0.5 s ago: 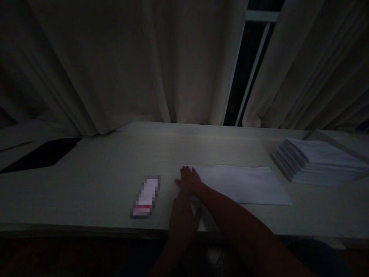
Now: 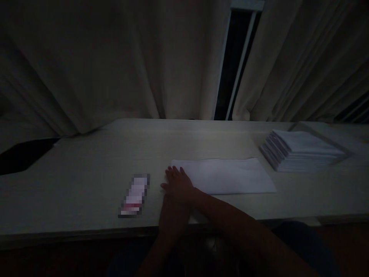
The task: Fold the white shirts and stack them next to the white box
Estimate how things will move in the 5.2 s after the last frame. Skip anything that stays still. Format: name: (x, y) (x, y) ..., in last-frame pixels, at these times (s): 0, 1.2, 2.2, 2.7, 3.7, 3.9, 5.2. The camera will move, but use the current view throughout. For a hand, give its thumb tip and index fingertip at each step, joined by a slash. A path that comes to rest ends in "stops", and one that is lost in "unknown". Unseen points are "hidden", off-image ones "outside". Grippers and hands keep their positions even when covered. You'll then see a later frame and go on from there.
white shirt folded into a strip: (221, 176) (221, 176) (221, 176) (221, 176) (221, 176) (221, 176) (220, 184)
left hand: (188, 203)/(186, 187) (190, 203)/(180, 187) (222, 195)/(217, 181) (215, 179)/(211, 168) (190, 194)/(188, 174) (183, 215)/(183, 189) (180, 169)/(177, 170)
right hand: (163, 185)/(167, 170) (258, 187)/(254, 175) (241, 195)/(237, 178) (228, 180)/(224, 169) (263, 189)/(260, 171) (275, 217)/(268, 191) (273, 167)/(272, 169)

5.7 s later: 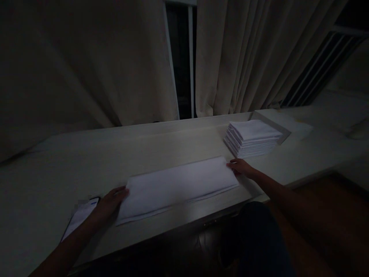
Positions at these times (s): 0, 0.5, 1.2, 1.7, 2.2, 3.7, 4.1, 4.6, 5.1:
left hand: (128, 190)/(127, 188) (127, 210)/(121, 199) (154, 192)/(149, 180) (156, 194)/(150, 179) (154, 195)/(150, 180) (212, 165)/(212, 163) (224, 165)/(225, 158) (228, 167)/(225, 158) (214, 183)/(206, 169)
right hand: (227, 165)/(229, 163) (237, 180)/(238, 175) (220, 184)/(225, 171) (216, 185)/(222, 172) (143, 193)/(150, 179) (231, 163)/(230, 155) (225, 168)/(223, 158) (236, 188)/(235, 178) (237, 187)/(237, 181)

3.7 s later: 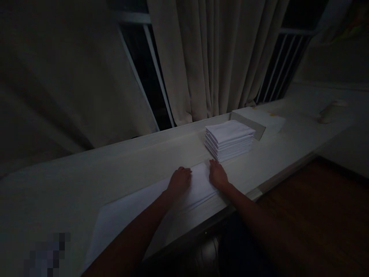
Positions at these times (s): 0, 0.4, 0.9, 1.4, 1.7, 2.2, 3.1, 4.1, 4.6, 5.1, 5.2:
white shirt folded into a strip: (161, 202) (161, 202) (161, 202) (161, 202) (161, 202) (161, 202) (161, 202) (161, 202) (158, 209) (162, 201) (163, 198)
left hand: (189, 176)/(191, 172) (204, 172)/(205, 165) (208, 174)/(205, 164) (192, 195)/(183, 181) (178, 218)/(177, 201) (131, 236)/(118, 223) (111, 261)/(98, 246) (131, 232)/(124, 216) (170, 209)/(167, 193) (169, 193)/(165, 182) (173, 193)/(168, 182)
right hand: (210, 169)/(210, 161) (205, 176)/(203, 165) (217, 196)/(216, 185) (217, 194)/(218, 187) (181, 220)/(180, 202) (156, 229)/(157, 210) (73, 251)/(85, 227) (210, 184)/(214, 175) (201, 176)/(205, 176) unknown

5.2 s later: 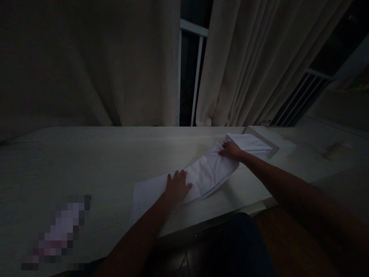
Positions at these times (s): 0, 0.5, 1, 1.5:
white shirt folded into a strip: (186, 185) (186, 182) (176, 192) (166, 193)
left hand: (191, 183)/(187, 172) (199, 186)/(190, 174) (200, 194)/(194, 183) unknown
right hand: (220, 153)/(222, 152) (210, 145)/(212, 143) (188, 152)/(188, 148) (134, 193)/(142, 187)

